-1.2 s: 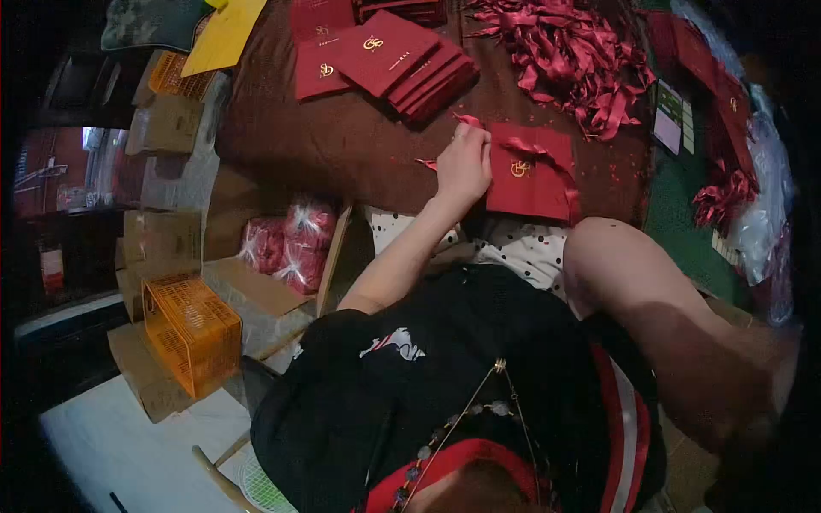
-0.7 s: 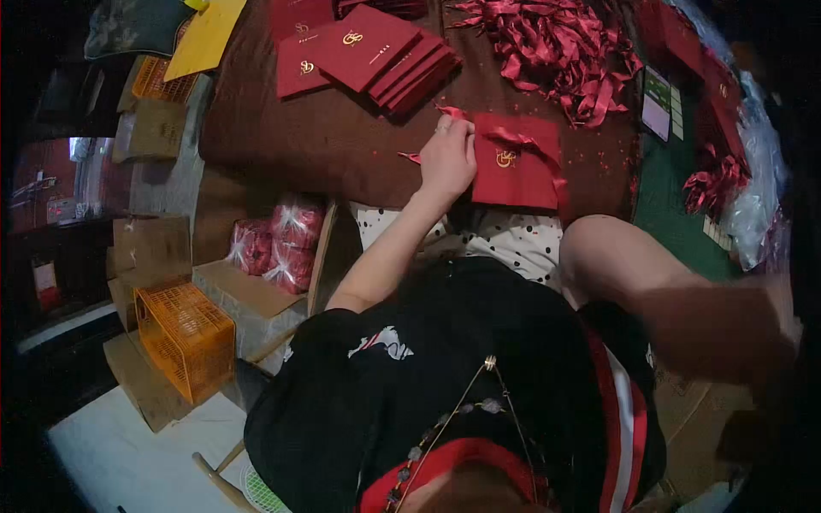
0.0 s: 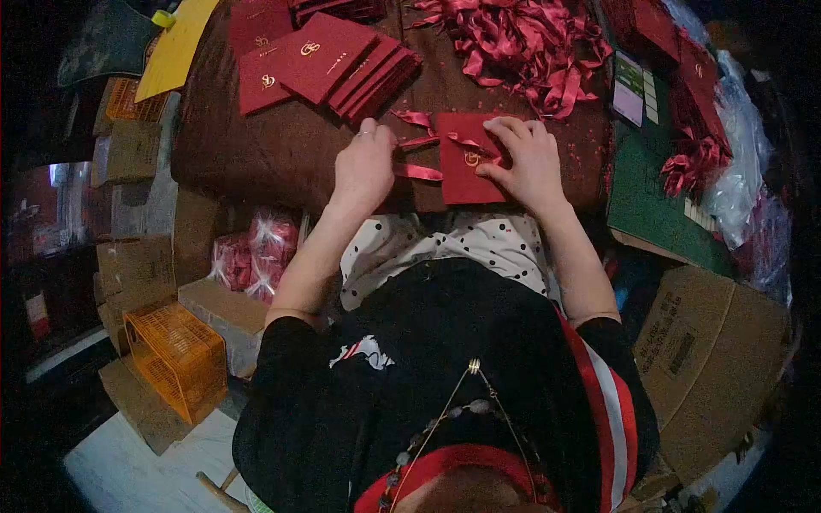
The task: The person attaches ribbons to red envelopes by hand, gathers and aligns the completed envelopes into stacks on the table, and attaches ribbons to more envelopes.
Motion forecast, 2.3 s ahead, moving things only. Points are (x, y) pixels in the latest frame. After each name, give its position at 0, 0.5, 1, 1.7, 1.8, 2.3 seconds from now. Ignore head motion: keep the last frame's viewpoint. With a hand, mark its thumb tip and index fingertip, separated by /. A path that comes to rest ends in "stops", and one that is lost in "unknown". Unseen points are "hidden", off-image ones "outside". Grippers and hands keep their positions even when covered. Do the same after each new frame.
red envelope with gold emblem: (476, 158) (482, 145) (486, 134) (483, 123) (481, 124) (481, 116)
red satin ribbon: (459, 141) (473, 147) (477, 142) (466, 115) (465, 116) (456, 114)
left hand: (381, 147)/(385, 140) (455, 172)/(448, 140) (449, 159)/(448, 128) (447, 156)/(428, 137) (446, 158)/(428, 140) (442, 162)/(433, 141)
right hand: (484, 171)/(490, 125) (537, 181)/(518, 159) (504, 200)/(502, 195) (466, 152)/(467, 142) (460, 152)/(461, 141) (456, 157)/(460, 147)

